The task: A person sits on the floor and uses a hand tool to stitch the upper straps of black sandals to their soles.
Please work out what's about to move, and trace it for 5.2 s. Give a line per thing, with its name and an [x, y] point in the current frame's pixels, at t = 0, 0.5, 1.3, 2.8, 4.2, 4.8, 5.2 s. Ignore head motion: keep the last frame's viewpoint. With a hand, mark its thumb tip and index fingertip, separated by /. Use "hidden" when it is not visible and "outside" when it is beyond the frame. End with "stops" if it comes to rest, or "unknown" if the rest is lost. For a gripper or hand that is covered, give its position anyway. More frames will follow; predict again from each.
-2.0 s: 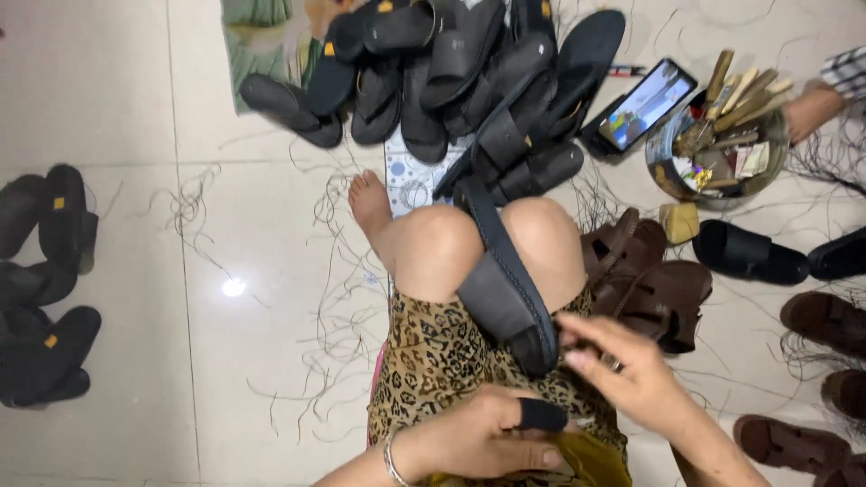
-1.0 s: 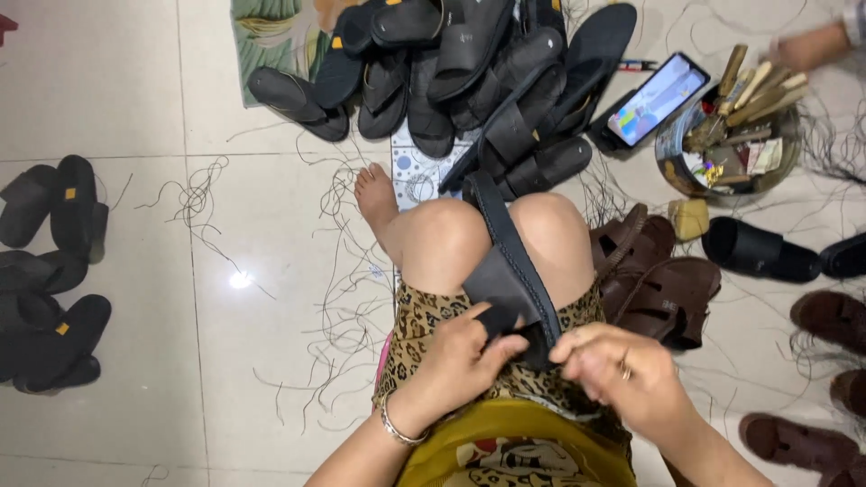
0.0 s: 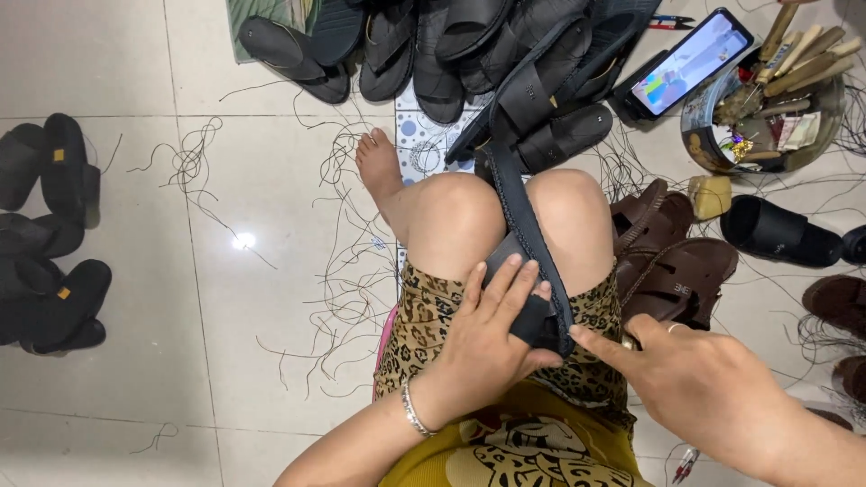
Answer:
black slide sandal: [525, 252] [527, 245] [513, 241] [510, 266] [499, 260] [497, 286] [497, 286]
wooden-handled stitching awl: [628, 344] [566, 331] [570, 326] [808, 351] hidden [550, 385] [552, 388]
left hand: [566, 365]/[518, 338] [564, 360]/[546, 291] [524, 325]/[533, 293] [388, 294]/[389, 282] [507, 366]/[478, 383] [450, 380]/[456, 355] [441, 436]/[450, 422]
right hand: [656, 361]/[583, 331] [578, 342]/[567, 318] [576, 335]/[565, 306] [843, 349]/[817, 319] [529, 365]/[505, 346] [515, 386]/[514, 354] [516, 388]/[513, 359]

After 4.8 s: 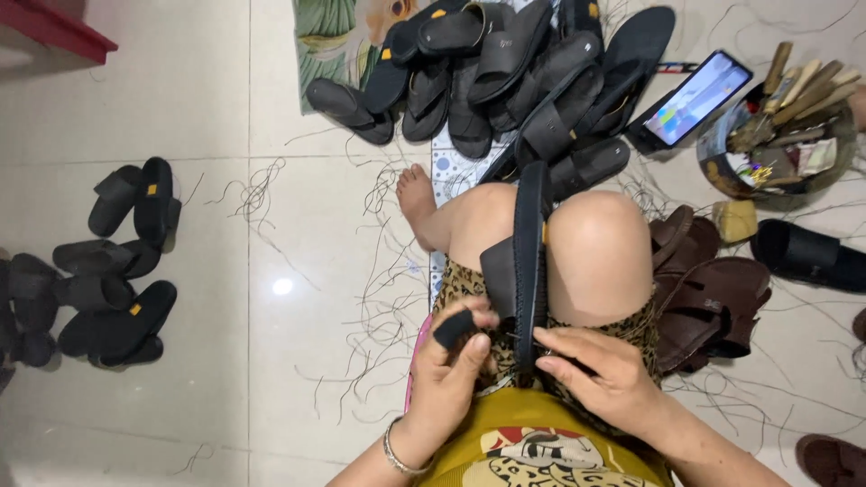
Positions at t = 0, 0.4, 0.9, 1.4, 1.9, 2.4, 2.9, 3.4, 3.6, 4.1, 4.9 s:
wooden-handled stitching awl: [575, 363] [578, 367] hidden hidden hidden hidden hidden hidden [589, 352] [625, 355] [678, 359]
left hand: [482, 343]/[487, 326] [474, 392]/[482, 381] [504, 371]/[531, 341] [506, 354]/[507, 328] [571, 367]/[551, 303] [561, 358]/[553, 305] [550, 355]/[539, 336] [567, 366]/[541, 278] [565, 358]/[539, 278] [577, 352]/[570, 287] [626, 366]/[598, 346]
right hand: [543, 366]/[540, 333] [544, 371]/[540, 337] [554, 372]/[540, 338] [602, 389]/[570, 344] [596, 387]/[566, 349] [608, 387]/[593, 338] [666, 386]/[652, 386] [737, 354]/[722, 332] [576, 361]/[572, 319] [642, 364]/[630, 409] [694, 305]/[689, 337]

